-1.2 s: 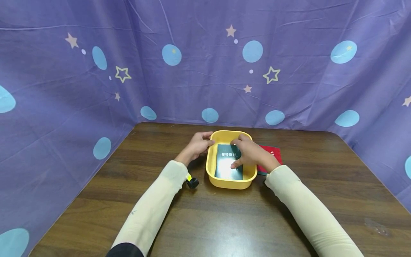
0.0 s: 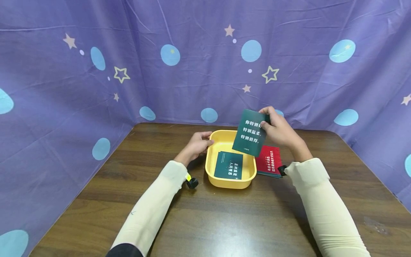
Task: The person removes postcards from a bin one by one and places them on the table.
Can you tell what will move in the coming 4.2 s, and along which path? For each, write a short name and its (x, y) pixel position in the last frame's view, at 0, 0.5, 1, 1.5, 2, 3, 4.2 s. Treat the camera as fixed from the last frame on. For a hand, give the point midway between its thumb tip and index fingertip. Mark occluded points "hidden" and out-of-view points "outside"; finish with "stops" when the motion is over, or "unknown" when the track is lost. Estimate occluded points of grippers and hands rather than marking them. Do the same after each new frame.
green postcard with three lines of white text: (251, 133) (269, 130) (273, 143) (271, 154) (269, 158) stops
right hand: (256, 118) (275, 115) (275, 129) (266, 144) (263, 149) (243, 132) (223, 162)

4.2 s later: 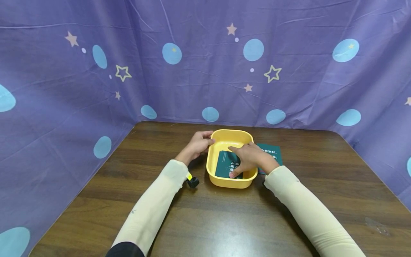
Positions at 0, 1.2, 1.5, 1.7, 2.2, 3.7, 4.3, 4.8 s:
green postcard with two short lines of white text: (230, 165) (229, 161) (230, 160) (230, 157) (234, 146) (275, 144) (272, 153) (271, 157)
right hand: (224, 161) (225, 155) (226, 150) (228, 144) (236, 130) (278, 128) (268, 141) (264, 145)

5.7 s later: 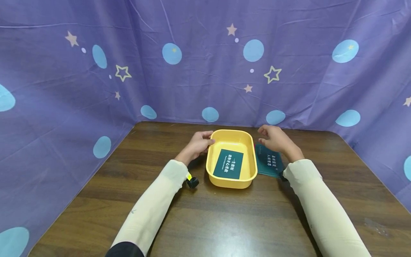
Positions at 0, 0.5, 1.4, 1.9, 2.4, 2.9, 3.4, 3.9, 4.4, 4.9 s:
green postcard with white text and small subtitle: (229, 164) (229, 164) (228, 164) (229, 165) (230, 159) (232, 151) (254, 134) (278, 135) (273, 148) (270, 156)
right hand: (254, 137) (230, 142) (225, 159) (226, 163) (227, 152) (231, 137) (258, 119) (281, 121) (274, 136) (267, 144)

